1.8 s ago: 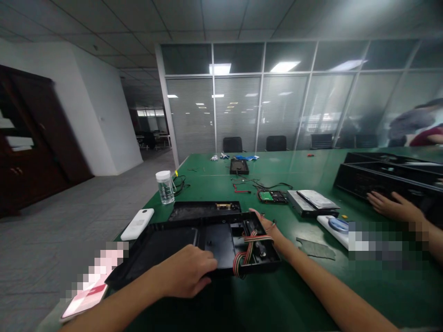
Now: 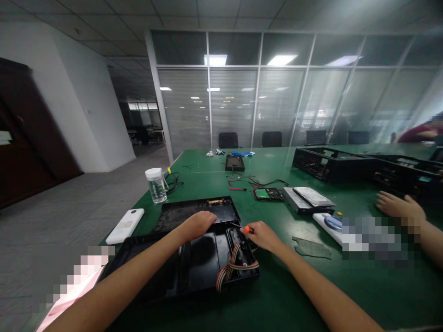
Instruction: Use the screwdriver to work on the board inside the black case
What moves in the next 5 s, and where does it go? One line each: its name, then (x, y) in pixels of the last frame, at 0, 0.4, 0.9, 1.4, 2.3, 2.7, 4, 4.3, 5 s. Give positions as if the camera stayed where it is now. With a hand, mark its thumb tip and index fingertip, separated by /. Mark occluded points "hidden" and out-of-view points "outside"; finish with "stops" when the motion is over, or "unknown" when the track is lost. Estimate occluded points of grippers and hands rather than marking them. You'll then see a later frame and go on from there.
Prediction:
orange-handled screwdriver: (247, 230) (258, 215) (265, 211) (254, 204) (249, 218) (238, 219) (234, 216) stops
left hand: (213, 224)/(214, 226) (230, 226)/(230, 228) (229, 230)/(232, 231) stops
right hand: (242, 230)/(249, 238) (253, 215)/(258, 225) (258, 209)/(261, 220) (264, 211)/(266, 205) (258, 214)/(258, 212) (239, 211)/(248, 211) (231, 201)/(239, 204) stops

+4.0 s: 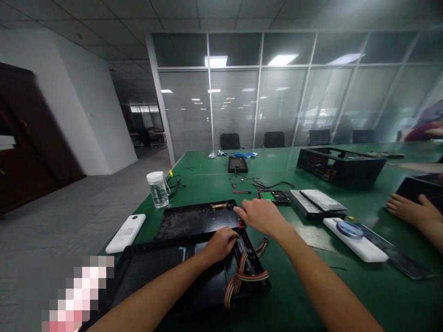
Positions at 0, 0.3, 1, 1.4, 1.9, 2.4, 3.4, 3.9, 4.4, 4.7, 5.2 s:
orange-handled screwdriver: (242, 224) (243, 224) (242, 223) (246, 225) (290, 212) (274, 245) (252, 255) (252, 227) (264, 218) (271, 217) (268, 217)
black case panel with ribbon cable: (187, 274) (187, 274) (187, 274) (187, 274) (187, 274) (184, 276) (187, 258) (194, 220) stops
black tray panel with small board: (199, 219) (199, 219) (199, 219) (199, 219) (199, 219) (199, 219) (191, 213) (191, 265) (198, 270) (194, 270) (194, 270)
left hand: (235, 241)/(238, 242) (236, 241)/(239, 242) (236, 240)/(239, 242) (235, 240)/(239, 241) (235, 233)/(237, 235) (218, 244)/(207, 244) (188, 242)/(186, 237) (178, 318)/(182, 311) (231, 272)/(231, 260) (245, 250)/(249, 242) (245, 244)/(246, 248)
right hand: (238, 209)/(247, 211) (238, 207)/(247, 211) (236, 209)/(248, 214) (247, 213)/(252, 220) (281, 222)/(284, 219) (263, 247)/(266, 255) (256, 258)/(255, 256) (259, 228)/(250, 222) (264, 223)/(260, 216) (269, 220)/(266, 216) (267, 222)/(263, 218)

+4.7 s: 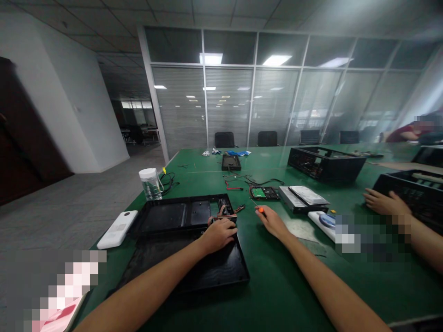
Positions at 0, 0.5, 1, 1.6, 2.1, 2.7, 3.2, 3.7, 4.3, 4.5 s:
orange-handled screwdriver: (260, 210) (257, 210) (259, 210) (261, 207) (260, 207) (260, 201) (252, 219) (250, 222) (235, 217) (236, 218)
right hand: (258, 213)/(255, 209) (256, 214)/(253, 211) (256, 213)/(254, 211) (258, 211)/(257, 212) (257, 211)/(257, 213) (271, 197)/(269, 201) (260, 207)/(260, 213) (255, 212)/(257, 218) (231, 203)/(240, 208) (233, 205)/(241, 208)

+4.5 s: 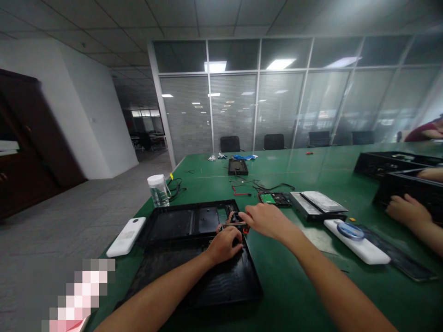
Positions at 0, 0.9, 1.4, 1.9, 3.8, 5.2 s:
orange-handled screwdriver: (246, 228) (247, 222) (251, 223) (282, 204) hidden (255, 231)
black case panel with ribbon cable: (193, 221) (193, 221) (193, 221) (193, 221) (191, 254) (184, 274)
left hand: (241, 247)/(241, 242) (241, 247)/(241, 243) (241, 247)/(241, 243) (243, 246)/(242, 246) (198, 294)/(205, 290) (210, 241)/(212, 243)
right hand: (243, 214)/(251, 217) (244, 215)/(250, 216) (247, 213)/(256, 220) (295, 210)/(293, 217) (250, 234)/(240, 226) (252, 232)/(256, 239)

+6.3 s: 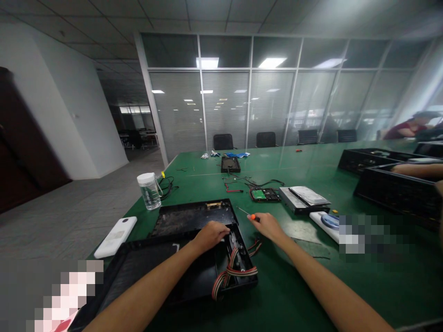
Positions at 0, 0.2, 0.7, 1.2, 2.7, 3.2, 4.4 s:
orange-handled screwdriver: (252, 217) (255, 214) (260, 214) (248, 223) (233, 218) (232, 219) (254, 224)
right hand: (249, 218)/(253, 224) (252, 217)/(256, 221) (266, 202)/(266, 208) (253, 213)/(255, 220) (230, 206)/(237, 206) (228, 208)/(234, 208) (263, 209)/(259, 216)

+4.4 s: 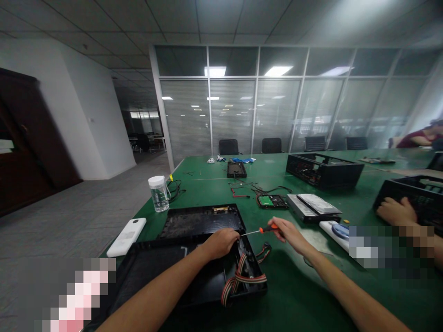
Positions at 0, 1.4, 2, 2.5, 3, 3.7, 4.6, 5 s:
orange-handled screwdriver: (264, 230) outside (278, 269) (264, 236) (267, 229) (265, 231) (274, 225) (264, 229)
black case panel with ribbon cable: (184, 274) (212, 281) (199, 216) (195, 225) stops
black tray panel with small board: (203, 222) (203, 222) (196, 247) (198, 269) (202, 279) (201, 272) stops
left hand: (236, 241)/(239, 242) (207, 240)/(208, 238) (204, 284)/(206, 279) (201, 321)/(206, 319) (204, 327)/(208, 320) (247, 248)/(247, 250) (245, 246)/(247, 239) (246, 246)/(248, 234)
right hand: (273, 215)/(268, 223) (300, 325)/(292, 316) (253, 245)/(243, 240) (266, 233)/(259, 230) (263, 229)/(260, 230) (258, 230)/(263, 238) (279, 209)/(278, 216) (271, 216)/(271, 224)

